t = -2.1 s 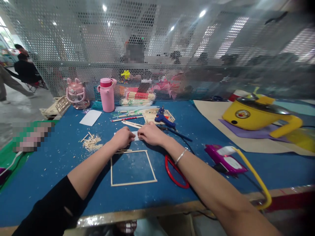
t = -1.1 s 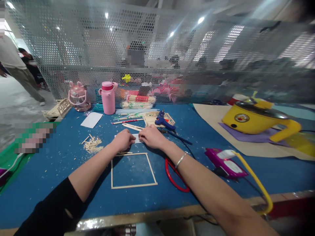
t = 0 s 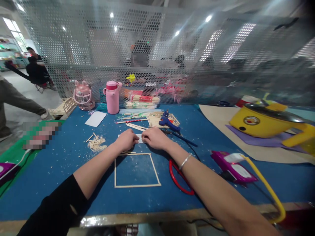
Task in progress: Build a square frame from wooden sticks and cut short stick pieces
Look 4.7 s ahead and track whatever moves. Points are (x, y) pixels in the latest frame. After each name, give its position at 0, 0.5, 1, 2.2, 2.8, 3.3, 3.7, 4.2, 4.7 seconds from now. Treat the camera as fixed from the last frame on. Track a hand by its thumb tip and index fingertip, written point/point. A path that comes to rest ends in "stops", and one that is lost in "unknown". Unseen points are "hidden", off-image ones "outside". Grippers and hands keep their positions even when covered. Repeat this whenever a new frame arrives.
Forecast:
short wooden stick: (141, 138) (142, 138) (141, 138) (142, 133) (140, 137) (140, 137) (140, 138) (143, 143) (145, 149)
short wooden stick: (129, 152) (129, 152) (129, 152) (129, 152) (129, 152) (129, 152) (129, 152) (129, 147) (139, 136)
left hand: (136, 141)/(138, 141) (136, 141)/(139, 141) (137, 141)/(139, 141) (143, 134)/(142, 138) (136, 140)/(138, 138) (136, 139)/(137, 140) (136, 140)/(137, 140) (124, 147)/(125, 148) (137, 134)/(137, 137)
right hand: (143, 138)/(143, 141) (145, 137)/(143, 139) (144, 138)/(143, 140) (142, 132)/(140, 133) (143, 136)/(142, 139) (142, 136)/(142, 138) (142, 136)/(143, 138) (145, 146)/(140, 141) (137, 135)/(136, 138)

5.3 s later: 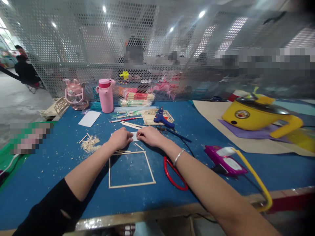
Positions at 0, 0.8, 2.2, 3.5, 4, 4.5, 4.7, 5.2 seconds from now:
left hand: (132, 139)/(132, 138) (132, 139)/(131, 140) (132, 139)/(131, 139) (141, 135)/(140, 140) (132, 133)/(131, 139) (135, 135)/(136, 136) (136, 136)/(138, 137) (133, 139)/(133, 138)
right hand: (139, 137)/(137, 139) (138, 135)/(138, 138) (138, 135)/(137, 137) (137, 128)/(139, 133) (135, 132)/(135, 133) (135, 127)/(136, 131) (135, 129)/(136, 132) (138, 135)/(136, 138)

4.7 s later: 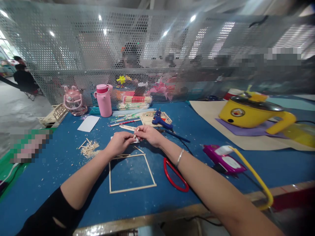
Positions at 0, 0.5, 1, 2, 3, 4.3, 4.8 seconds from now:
short wooden stick: (134, 136) (134, 138) (134, 139) (138, 140) hidden (146, 149) (146, 149)
short wooden stick: (124, 155) (124, 155) (124, 155) (124, 155) (128, 154) (135, 138) (135, 138)
left hand: (135, 139)/(137, 140) (132, 142)/(132, 141) (133, 143)/(132, 141) (130, 143)/(131, 140) (120, 156)/(122, 156) (131, 142)/(131, 142) (131, 142)/(131, 143)
right hand: (133, 132)/(135, 135) (137, 138)/(136, 141) (136, 138)/(136, 140) (141, 139)/(138, 141) (134, 158)/(136, 156) (138, 136)/(137, 139) (136, 138)/(136, 141)

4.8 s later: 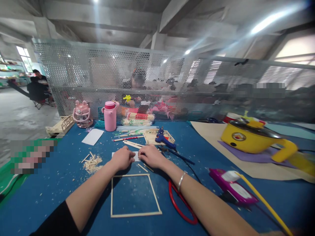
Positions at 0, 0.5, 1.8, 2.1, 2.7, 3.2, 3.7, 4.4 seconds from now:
left hand: (133, 159)/(133, 160) (133, 159)/(133, 159) (133, 159)/(133, 159) (133, 159)/(134, 158) (133, 159)/(134, 158) (136, 160)/(135, 157) (137, 157)/(137, 157) (139, 159)/(137, 165)

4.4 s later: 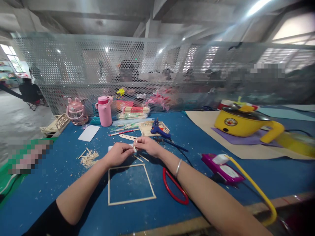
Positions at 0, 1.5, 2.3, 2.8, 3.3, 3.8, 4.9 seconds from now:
red and yellow handled scissors: (170, 180) (170, 168) (142, 164) (143, 165) (168, 164) (177, 172) (165, 156)
short wooden stick: (134, 147) (125, 158) (128, 164) (128, 163) (124, 162) (130, 158) (131, 147)
left hand: (134, 150)/(133, 157) (129, 158)/(127, 160) (133, 164)/(134, 164) (132, 162)/(132, 164) (128, 157)/(126, 153) (133, 160)/(128, 144) (129, 149)/(130, 148)
right hand: (133, 145)/(136, 148) (171, 176)/(164, 159) (144, 168)/(135, 157) (146, 166)/(137, 159) (171, 168)/(168, 159) (170, 167)/(167, 161) (133, 146)/(133, 148)

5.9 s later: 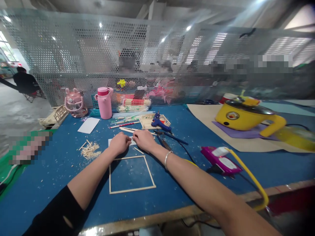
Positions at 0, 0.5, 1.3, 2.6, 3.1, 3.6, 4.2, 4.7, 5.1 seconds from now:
short wooden stick: (132, 139) (133, 139) (134, 139) (134, 139) (133, 139) (134, 138) (143, 137) (142, 144) hidden
short wooden stick: hidden hidden hidden hidden hidden hidden (118, 157) (120, 146) (127, 133)
left hand: (130, 142)/(131, 140) (130, 142)/(131, 140) (130, 142)/(131, 140) (130, 141)/(131, 140) (130, 142)/(131, 140) (135, 143)/(133, 142) (120, 155)/(120, 153) (118, 145)/(120, 147) (128, 133)/(127, 132)
right hand: (133, 138)/(134, 140) (134, 139)/(135, 140) (135, 139)/(135, 142) (134, 139)/(135, 141) (134, 140)/(135, 141) (134, 134)/(136, 140) (141, 135)/(143, 140) (144, 148)/(137, 144) (131, 144)/(129, 134)

